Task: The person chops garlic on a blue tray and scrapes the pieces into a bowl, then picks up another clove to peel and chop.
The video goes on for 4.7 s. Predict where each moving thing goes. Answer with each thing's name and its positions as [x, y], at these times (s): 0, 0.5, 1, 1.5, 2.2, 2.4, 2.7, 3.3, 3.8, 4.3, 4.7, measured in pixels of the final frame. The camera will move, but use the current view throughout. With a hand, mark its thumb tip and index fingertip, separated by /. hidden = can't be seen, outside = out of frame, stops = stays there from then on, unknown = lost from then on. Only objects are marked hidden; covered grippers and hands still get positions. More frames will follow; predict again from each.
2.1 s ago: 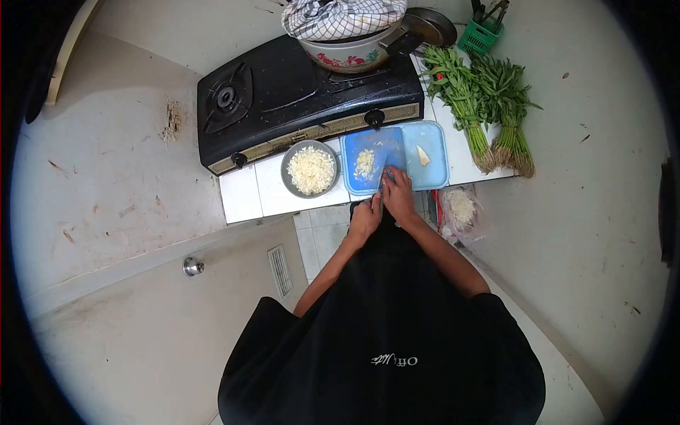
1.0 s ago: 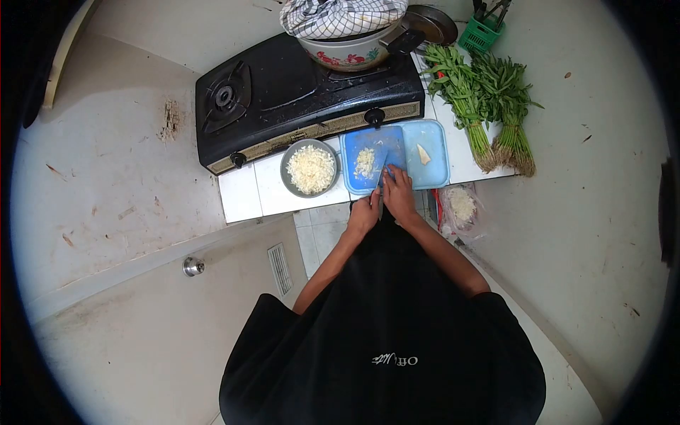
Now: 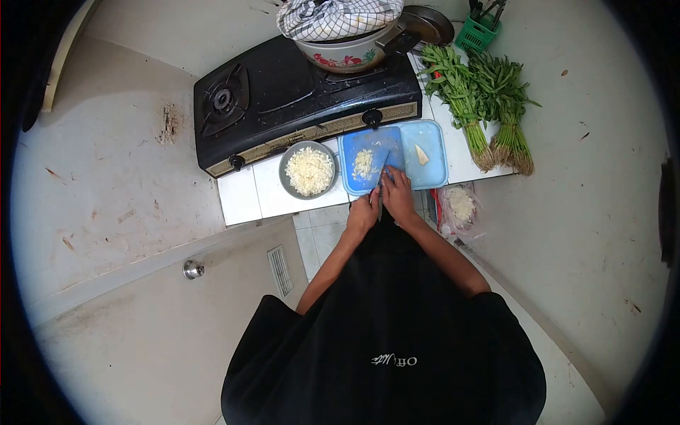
small kitchen knife: [378, 181] [376, 179] [378, 180] [379, 177] [370, 170] [357, 169] [349, 182] [360, 178] [357, 179] [365, 178] [366, 170]
pile of chopped garlic: [362, 163] [362, 163] [362, 163] [362, 163] [362, 163] [362, 163] [362, 163] [361, 158] [362, 149] stops
left hand: [377, 189]/[374, 197] [374, 187]/[371, 202] [376, 189]/[377, 214] [375, 186]/[380, 211] [368, 179]/[365, 191] [358, 180]/[357, 193] [351, 192]/[356, 209] [361, 187]/[369, 204] [354, 184]/[357, 203] [361, 187]/[355, 198] [363, 180]/[357, 192]
right hand: [384, 183]/[385, 172] [384, 183]/[385, 172] [385, 182]/[385, 171] [385, 182]/[384, 171] [380, 176]/[381, 167] [376, 171]/[377, 167] [367, 179]/[369, 158] [361, 173]/[353, 156] [371, 155]/[365, 143] [403, 150]/[401, 136] [418, 158]/[424, 146]

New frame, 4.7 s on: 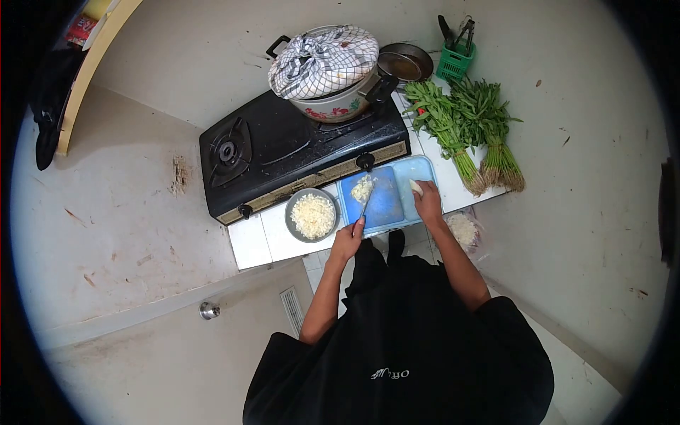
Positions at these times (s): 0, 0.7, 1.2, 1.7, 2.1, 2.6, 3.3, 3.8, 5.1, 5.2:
small kitchen knife: [364, 210] [366, 216] [372, 218] [371, 219] [372, 218] [373, 221] [366, 219] [370, 227] [371, 222] [372, 221]
garlic clove: [416, 188] [386, 204] [386, 204] [381, 207] [379, 211] [378, 210] [373, 209] [372, 210] [375, 202] [375, 202]
left hand: [362, 220]/[359, 232] [363, 229]/[363, 243] [370, 227]/[370, 247] [370, 229]/[369, 249] [372, 230]/[379, 251] [372, 227]/[384, 247] [367, 229]/[376, 250] [369, 236]/[369, 248] [370, 229]/[369, 241] [371, 229]/[370, 240]
right hand: [412, 192]/[416, 181] [390, 206]/[391, 194] [390, 207]/[387, 197] [385, 214]/[384, 201] [384, 212]/[382, 203] [385, 210]/[383, 206] [380, 217]/[378, 208] [386, 219]/[376, 210] [382, 205]/[379, 200] [383, 204]/[381, 199]

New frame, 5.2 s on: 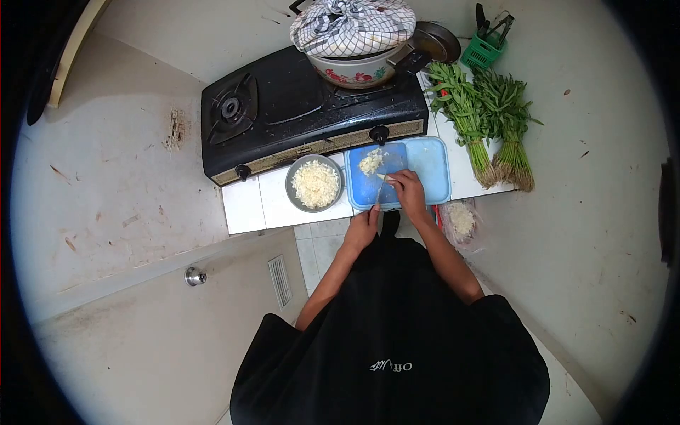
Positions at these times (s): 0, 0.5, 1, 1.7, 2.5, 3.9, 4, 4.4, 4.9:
right hand: [392, 181]/[391, 175] [394, 187]/[390, 177] [395, 188]/[390, 177] [395, 186]/[395, 175] [396, 186]/[394, 176] [400, 189]/[396, 180] [400, 189]/[396, 180] [399, 188]/[397, 178] [399, 180]/[403, 166]

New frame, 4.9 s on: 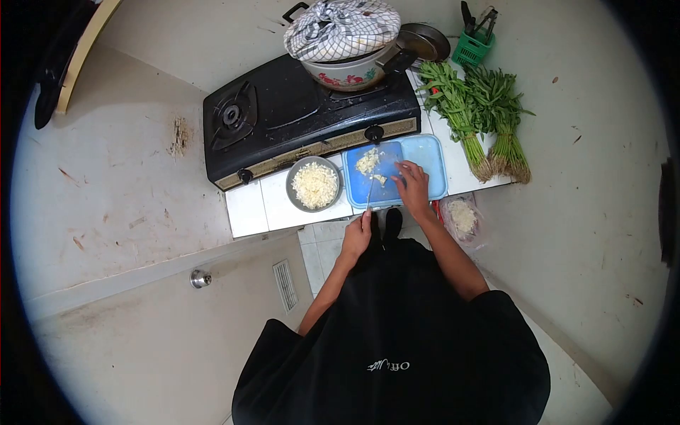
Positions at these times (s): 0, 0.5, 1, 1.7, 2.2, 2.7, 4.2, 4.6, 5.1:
small kitchen knife: [369, 202] [363, 199] [363, 196] [366, 194] [367, 190] [369, 190] stops
garlic clove: [379, 178] [382, 171] [389, 170] [412, 174] stops
small garlic piece: hidden [374, 175] [374, 175] [374, 175] [381, 164] [372, 164] [363, 161] stops
left hand: [369, 211]/[368, 221] [360, 207]/[360, 217] [358, 204]/[354, 219] [363, 203]/[359, 215] [363, 199]/[358, 213] [364, 199]/[363, 208] stops
right hand: [396, 177]/[399, 163] [381, 174]/[380, 168] [389, 174]/[388, 165] [412, 180]/[411, 171] [397, 178]/[396, 166] [389, 179]/[386, 172] stops

